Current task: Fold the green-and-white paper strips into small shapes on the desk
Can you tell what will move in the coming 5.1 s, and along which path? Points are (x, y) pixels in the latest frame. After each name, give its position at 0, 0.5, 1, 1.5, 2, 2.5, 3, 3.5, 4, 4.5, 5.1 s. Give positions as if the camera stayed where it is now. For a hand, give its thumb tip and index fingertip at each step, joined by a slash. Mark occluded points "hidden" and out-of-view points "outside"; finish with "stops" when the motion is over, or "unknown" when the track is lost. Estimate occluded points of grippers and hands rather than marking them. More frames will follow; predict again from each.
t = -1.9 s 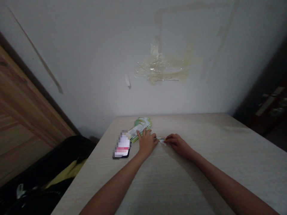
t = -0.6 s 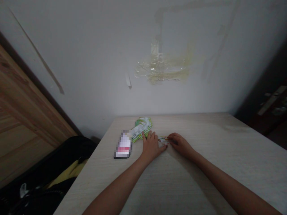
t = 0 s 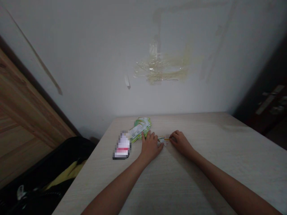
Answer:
left hand: (163, 143)/(158, 138) (164, 144)/(158, 137) (164, 143)/(158, 137) (163, 143)/(158, 137) (164, 144)/(158, 137) (163, 143)/(158, 137) (163, 143)/(157, 138) (160, 142)/(160, 139) (161, 142)/(161, 137) (162, 143)/(162, 138) (163, 144)/(164, 141)
right hand: (171, 139)/(169, 138) (170, 140)/(170, 139) (168, 144)/(169, 138) (172, 139)/(170, 139) (170, 141)/(171, 138) (168, 145)/(170, 138) (168, 144)/(166, 140) (170, 143)/(165, 140) (172, 145)/(166, 142) (171, 144)/(166, 142) (170, 146)/(164, 144)

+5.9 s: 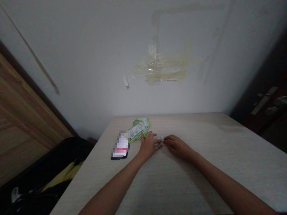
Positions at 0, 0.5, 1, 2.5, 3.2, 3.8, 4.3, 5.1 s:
right hand: (168, 146)/(162, 144) (167, 146)/(163, 144) (166, 146)/(163, 145) (164, 145)/(163, 143) (165, 143)/(164, 145) stops

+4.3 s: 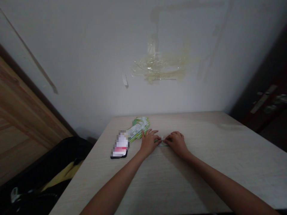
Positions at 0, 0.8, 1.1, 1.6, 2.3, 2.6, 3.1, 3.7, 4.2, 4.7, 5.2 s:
left hand: (161, 141)/(161, 140) (161, 141)/(162, 140) (162, 141)/(162, 139) (163, 142)/(162, 140) (161, 142)/(161, 138) (161, 142)/(161, 138) (158, 142)/(160, 138) (156, 143)/(159, 138) (155, 143)/(160, 138) (156, 143)/(161, 140) (162, 143)/(160, 140)
right hand: (165, 140)/(166, 140) (165, 140)/(165, 139) (165, 141)/(166, 140) (164, 141)/(165, 139) (165, 141)/(165, 139) (165, 141)/(165, 139) (166, 141)/(165, 139) (168, 141)/(166, 139) (171, 142)/(166, 139) (171, 141)/(167, 139) (166, 142)/(167, 138)

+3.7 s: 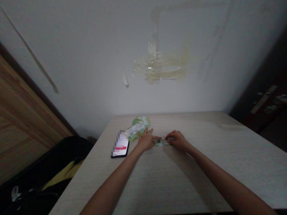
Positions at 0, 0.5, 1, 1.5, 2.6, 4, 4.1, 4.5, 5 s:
left hand: (156, 142)/(160, 138) (155, 142)/(160, 138) (156, 143)/(161, 139) (162, 143)/(160, 140) (161, 143)/(160, 139) (155, 142)/(160, 139) (155, 142)/(160, 139) (161, 143)/(160, 141) (162, 143)/(160, 140)

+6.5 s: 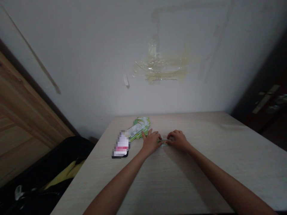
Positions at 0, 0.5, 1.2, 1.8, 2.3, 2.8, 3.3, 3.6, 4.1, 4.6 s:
left hand: (164, 142)/(161, 140) (161, 143)/(161, 140) (158, 143)/(161, 140) (157, 144)/(160, 139) (157, 143)/(159, 140) (160, 144)/(160, 142) (159, 142)/(159, 142) (159, 139)/(158, 140) (159, 139)/(159, 138) (160, 142)/(161, 138)
right hand: (167, 142)/(168, 138) (169, 141)/(168, 138) (171, 142)/(169, 139) (173, 141)/(170, 139) (171, 141)/(169, 139) (171, 141)/(170, 139) (171, 140)/(170, 140) (173, 137)/(173, 137) (171, 143)/(168, 141) (170, 144)/(165, 143)

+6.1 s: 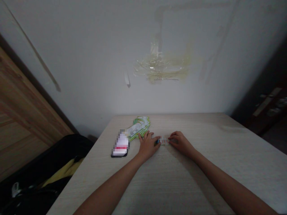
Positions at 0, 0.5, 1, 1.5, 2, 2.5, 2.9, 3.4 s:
left hand: (160, 143)/(161, 137) (160, 143)/(162, 139) (163, 144)/(162, 137) (161, 143)/(161, 137) (164, 148)/(163, 140) (162, 146)/(162, 145) stops
right hand: (169, 142)/(168, 139) (170, 142)/(169, 139) (169, 144)/(167, 144) (169, 145)/(164, 141) (167, 145)/(163, 143) stops

